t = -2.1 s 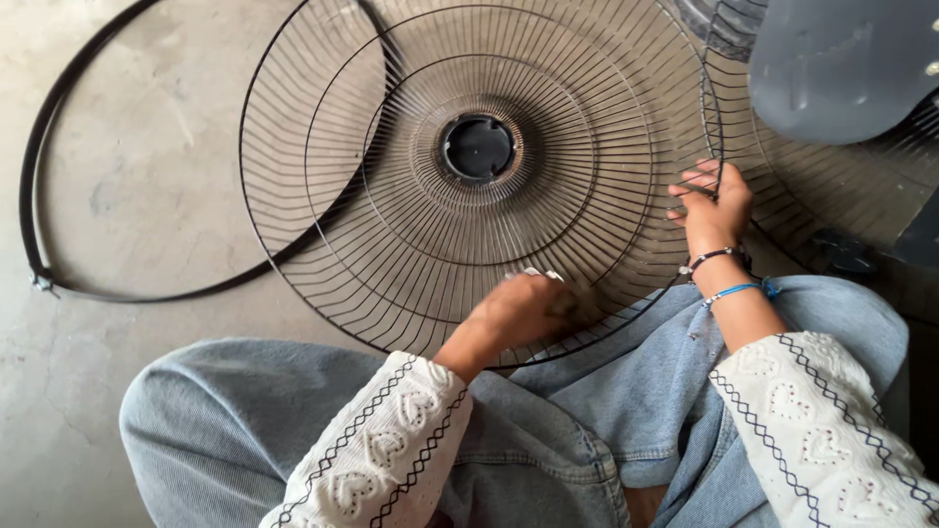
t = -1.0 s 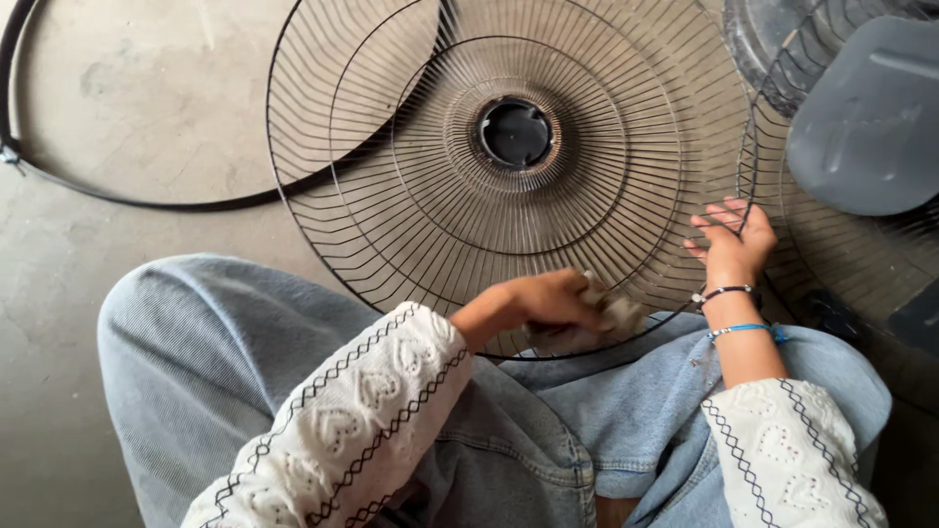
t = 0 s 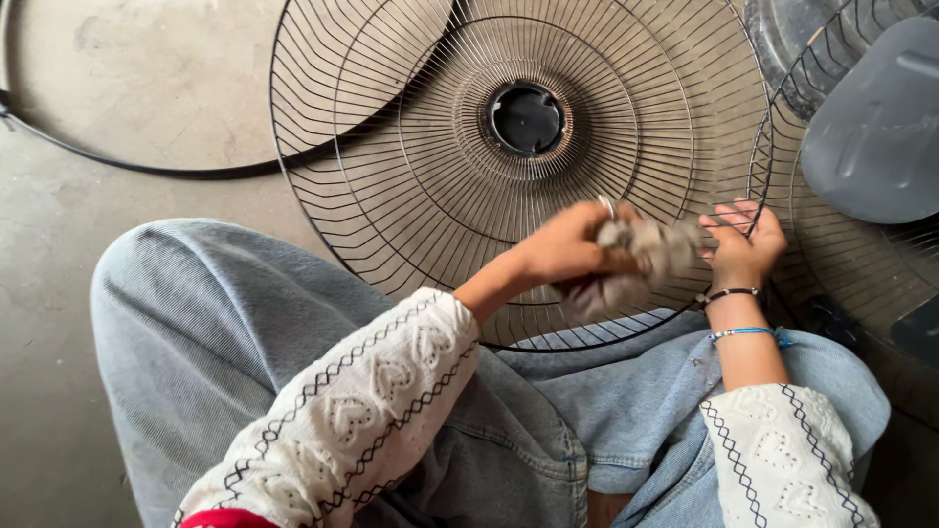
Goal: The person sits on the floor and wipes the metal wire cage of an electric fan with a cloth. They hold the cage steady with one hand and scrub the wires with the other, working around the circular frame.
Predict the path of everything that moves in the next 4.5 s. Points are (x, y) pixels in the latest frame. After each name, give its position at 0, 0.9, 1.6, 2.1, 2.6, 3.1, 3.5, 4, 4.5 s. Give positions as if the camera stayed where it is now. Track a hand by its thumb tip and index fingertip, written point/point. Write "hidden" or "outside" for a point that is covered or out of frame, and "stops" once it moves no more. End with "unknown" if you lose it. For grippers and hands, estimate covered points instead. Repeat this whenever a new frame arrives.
round wire fan cage with black hub: (525, 119) (503, 114) (492, 129) (510, 105) (513, 107) (511, 108) (507, 112) (501, 110) (509, 116)
beige cleaning cloth: (634, 261) (561, 159) (599, 301) (539, 170) (613, 285) (543, 178) (596, 282) (485, 168) (570, 199)
left hand: (628, 269)/(631, 235) (562, 187)/(553, 158) (602, 287)/(602, 280) (533, 187)/(539, 179) (633, 289)/(633, 282) (538, 206)/(548, 188) (591, 276)/(599, 261) (512, 185)/(516, 166) (543, 214)/(554, 197)
right hand: (717, 224)/(737, 202) (706, 228)/(721, 196) (704, 223)/(712, 211) (720, 234)/(738, 203) (709, 239)/(729, 208) (709, 239)/(732, 207) (704, 235)/(724, 202) (705, 234)/(727, 199) (699, 244)/(726, 223)

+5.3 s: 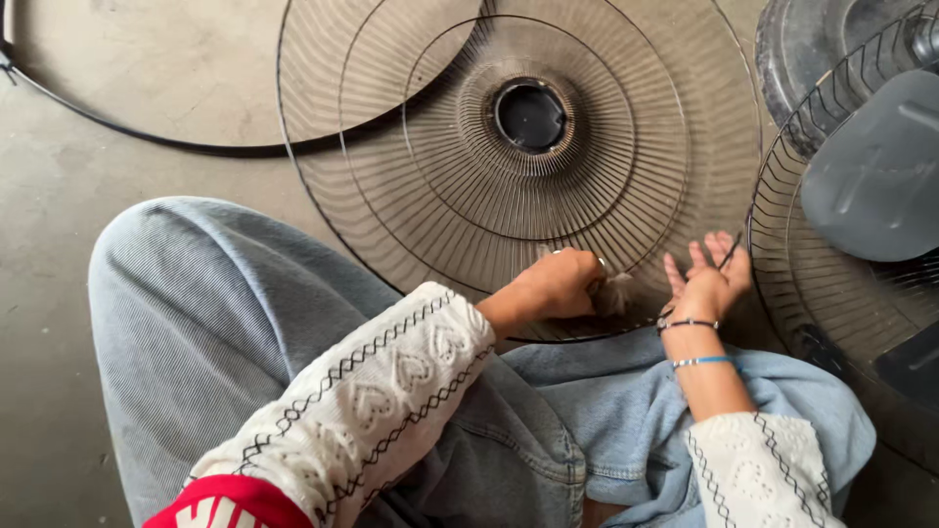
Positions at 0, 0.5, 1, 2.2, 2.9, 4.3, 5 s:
round wire fan cage with black hub: (528, 114) (549, 96) (547, 106) (516, 108) (536, 111) stops
beige cleaning cloth: (606, 293) (551, 163) (582, 302) (566, 135) (591, 313) (605, 138) (620, 288)
left hand: (584, 298)/(589, 285) (557, 194)/(569, 166) (581, 310)/(584, 293) (556, 155)/(559, 147) (620, 322)/(621, 303) (594, 177)/(600, 143) (614, 300)/(621, 281)
right hand: (702, 264)/(724, 233) (741, 239)/(749, 220) (704, 267)/(717, 256) (721, 242)/(738, 236) (712, 263)/(735, 239) stops

